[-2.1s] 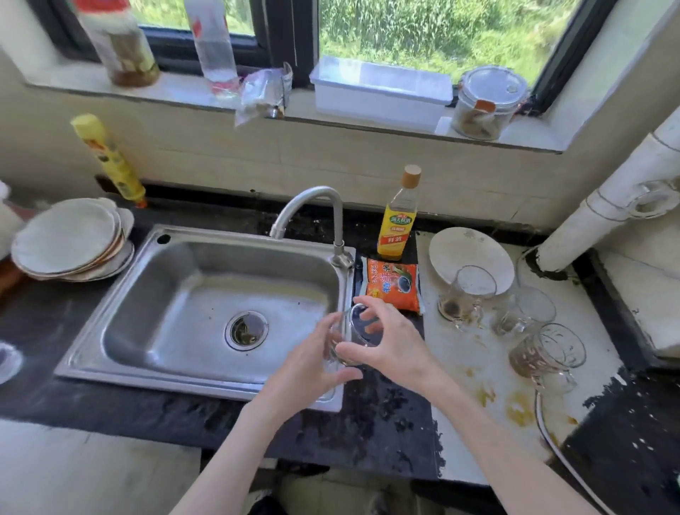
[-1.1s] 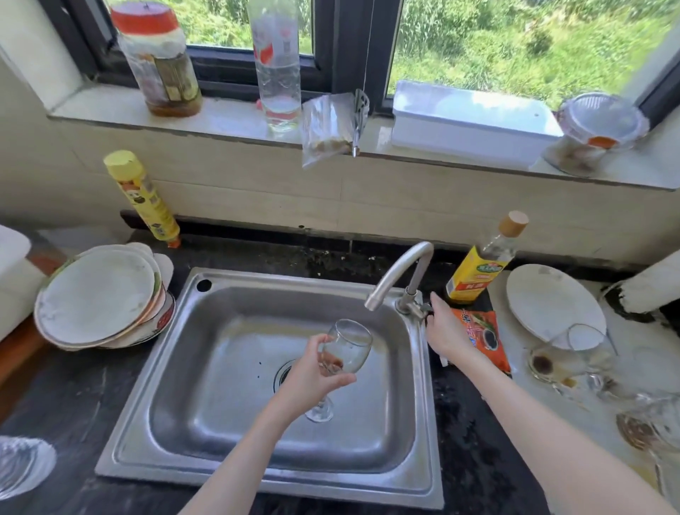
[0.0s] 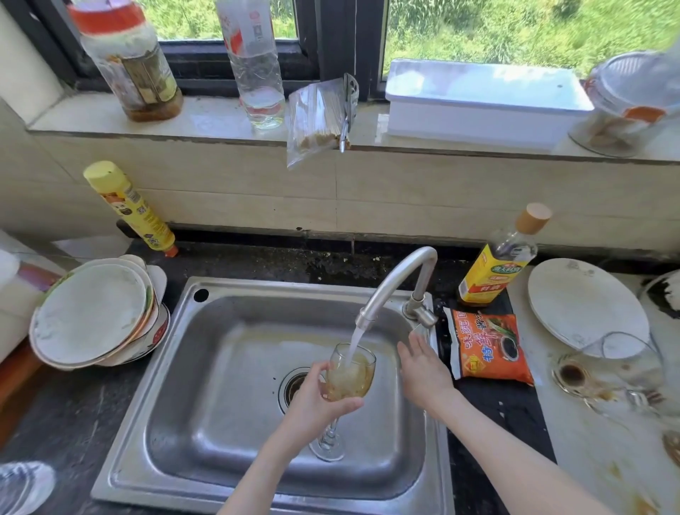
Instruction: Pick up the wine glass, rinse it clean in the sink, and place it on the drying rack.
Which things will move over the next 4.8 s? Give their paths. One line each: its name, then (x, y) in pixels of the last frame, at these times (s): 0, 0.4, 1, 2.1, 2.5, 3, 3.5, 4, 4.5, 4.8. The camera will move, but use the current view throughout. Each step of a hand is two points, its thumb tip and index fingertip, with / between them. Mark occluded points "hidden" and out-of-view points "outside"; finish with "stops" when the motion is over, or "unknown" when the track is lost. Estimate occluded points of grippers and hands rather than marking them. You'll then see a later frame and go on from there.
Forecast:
clear stemmed wine glass: (346, 382) (353, 390) (363, 392) (349, 362) (353, 366) (360, 376) (351, 409) (368, 366) (360, 368) (379, 374)
left hand: (364, 406)/(341, 367) (371, 413)/(349, 379) (345, 369)/(364, 397) (364, 337)/(338, 328) (359, 335)/(342, 327) (372, 340)/(358, 333) (340, 356)/(365, 397) (366, 356)/(357, 341) (372, 346)/(358, 330) (357, 369)/(363, 360)
right hand: (406, 365)/(401, 332) (397, 363)/(397, 350) (376, 366)/(357, 382) (362, 346)/(347, 347) (365, 351)/(347, 345) (385, 345)/(347, 358) (357, 386)/(348, 414) (392, 351)/(358, 362) (384, 344)/(347, 350) (395, 334)/(364, 384)

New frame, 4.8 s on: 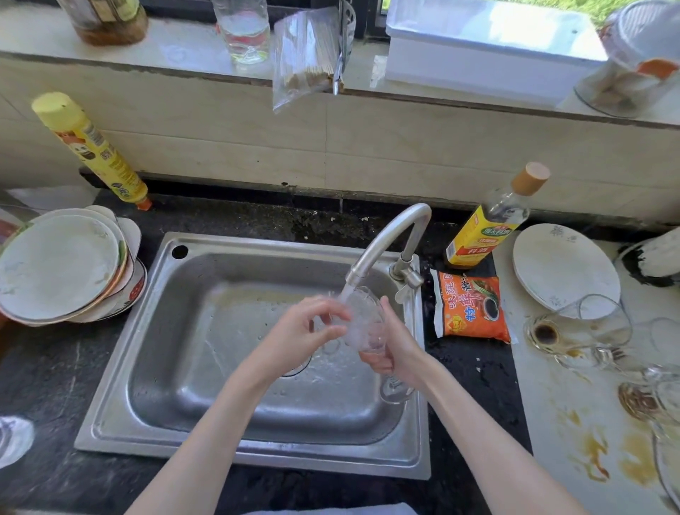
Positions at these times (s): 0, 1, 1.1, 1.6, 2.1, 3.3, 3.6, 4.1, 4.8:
clear stemmed wine glass: (367, 331) (359, 333) (358, 334) (361, 336) (358, 339) (360, 343) (344, 325) (302, 285) (305, 332)
left hand: (344, 327)/(352, 318) (355, 343)/(344, 339) (354, 343)/(344, 340) (359, 353)/(359, 354) (348, 364)/(351, 363) (362, 363)/(358, 367) (334, 319)/(318, 327) (291, 277)/(280, 292) (284, 325)/(298, 339)
right hand: (383, 293)/(351, 341) (353, 303)/(340, 320) (350, 309)/(349, 312) (370, 296)/(341, 320) (368, 302)/(340, 334) (360, 298)/(329, 344) (348, 321)/(347, 350) (342, 305)/(339, 305) (332, 312)/(330, 294)

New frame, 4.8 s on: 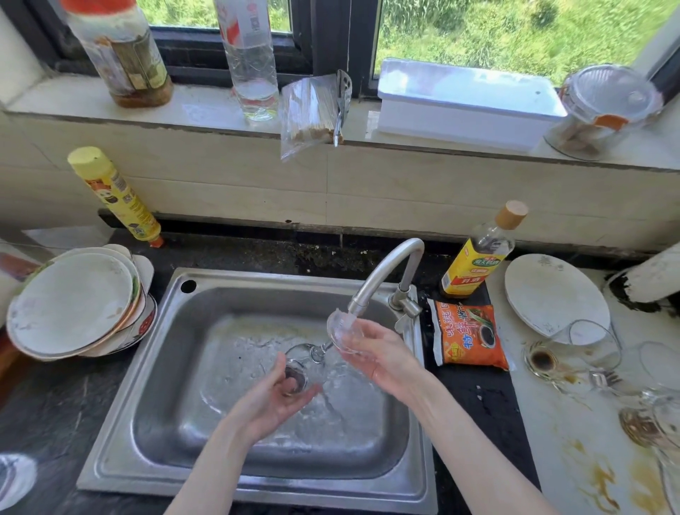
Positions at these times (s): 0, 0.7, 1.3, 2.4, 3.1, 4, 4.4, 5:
clear stemmed wine glass: (310, 361) (328, 323) (345, 338) (354, 336) (350, 340) (358, 368) (365, 390) (431, 467)
left hand: (289, 354)/(302, 369) (338, 344)/(316, 342) (361, 365)/(329, 298) (365, 364)/(350, 312) (363, 363)/(347, 314) (360, 388)/(330, 344) (367, 411)/(344, 355) (420, 500)/(407, 408)
right hand: (336, 340)/(333, 323) (355, 356)/(345, 357) (354, 371)/(344, 371) (395, 330)/(384, 330) (383, 367)/(368, 378) (375, 340)/(372, 342) (379, 351)/(372, 348) (460, 409)/(446, 424)

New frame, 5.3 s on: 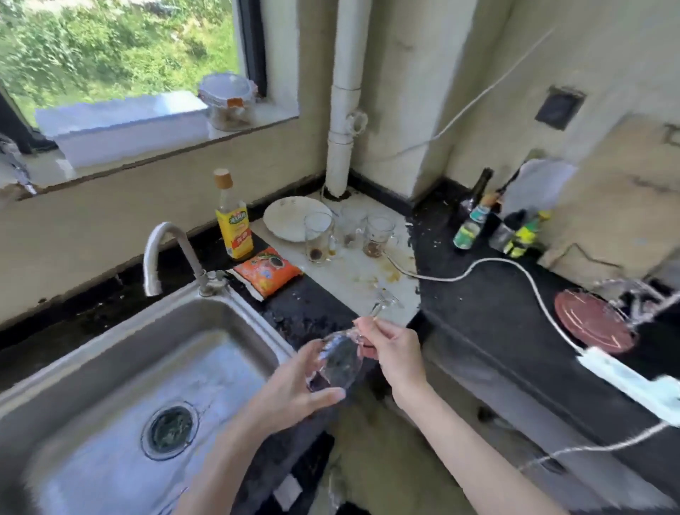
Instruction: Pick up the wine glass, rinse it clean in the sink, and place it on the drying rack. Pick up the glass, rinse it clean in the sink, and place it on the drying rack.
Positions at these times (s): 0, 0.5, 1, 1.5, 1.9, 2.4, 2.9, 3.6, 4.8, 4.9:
clear stemmed wine glass: (345, 351) outside outside outside outside outside outside outside hidden hidden
left hand: (355, 387)/(330, 337) outside outside outside outside outside outside outside (573, 309)/(509, 263) (527, 299)/(468, 259)
right hand: (358, 319)/(353, 325) outside outside outside outside outside outside outside (567, 280)/(546, 236) (524, 269)/(505, 232)

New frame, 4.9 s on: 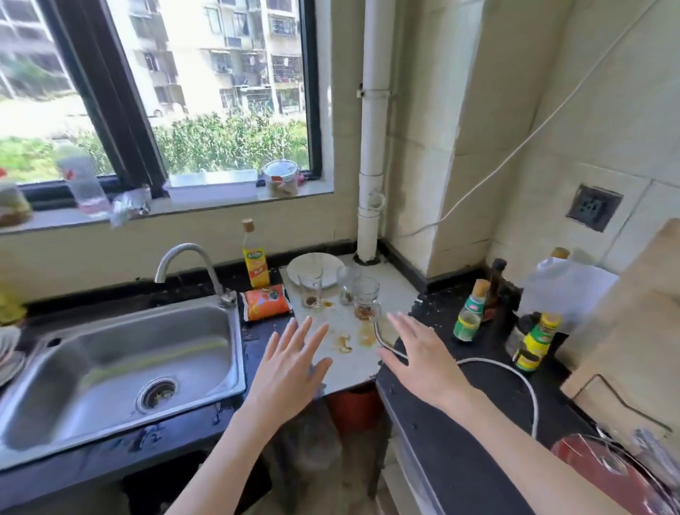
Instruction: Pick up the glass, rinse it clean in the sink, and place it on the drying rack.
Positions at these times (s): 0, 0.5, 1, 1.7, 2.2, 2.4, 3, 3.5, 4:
patterned glass mug with handle: (364, 297) (364, 297) (366, 294) (308, 306) (181, 323) (163, 329) (164, 324) stops
left hand: (331, 360)/(326, 315) (298, 297)/(303, 288) (315, 294)/(311, 295) (294, 321)/(276, 298) (186, 330)/(178, 309) (174, 335)/(160, 318) (173, 327)/(164, 316) (175, 323)/(167, 319) (174, 317)/(168, 316)
right hand: (378, 344)/(387, 307) (352, 303)/(365, 289) (374, 300)/(376, 306) (321, 310)/(318, 318) (200, 320)/(196, 328) (208, 305)/(210, 313) (209, 299)/(213, 288) (224, 318)/(214, 303) (221, 318)/(218, 306)

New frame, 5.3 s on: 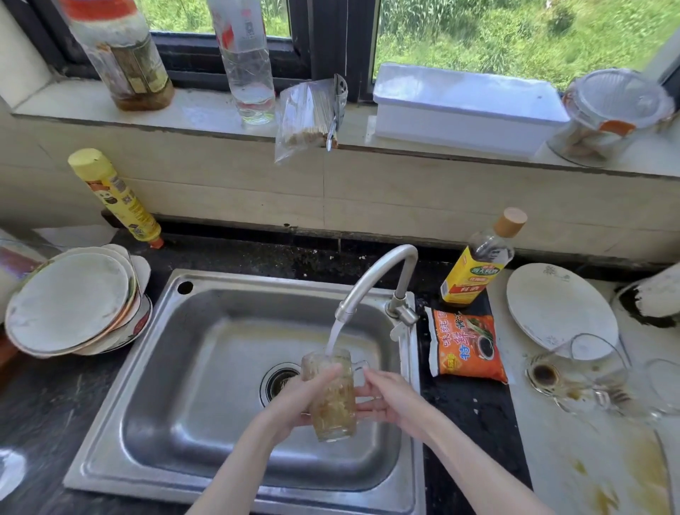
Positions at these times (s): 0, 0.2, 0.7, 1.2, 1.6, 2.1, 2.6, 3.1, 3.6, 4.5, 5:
patterned glass mug with handle: (330, 395) (333, 403) (326, 390) (332, 358) (334, 359) (329, 380) (323, 388) (327, 388) (331, 373) (338, 356) (341, 350)
left hand: (346, 369)/(345, 379) (348, 372)/(342, 393) (345, 377)/(326, 366) (346, 380)/(325, 338) (350, 387)/(325, 336) (348, 402)/(320, 354) (322, 359)/(332, 374) (313, 357)/(336, 370) (337, 361)/(325, 344) (318, 333)/(310, 313) (341, 340)/(313, 316)
right hand: (357, 369)/(349, 381) (361, 381)/(367, 399) (355, 377)/(347, 382) (358, 357)/(354, 358) (364, 363)/(357, 361) (357, 379)/(351, 376) (348, 355)/(345, 371) (354, 360)/(347, 368) (352, 349)/(345, 343) (354, 326)/(329, 330) (360, 320)/(335, 323)

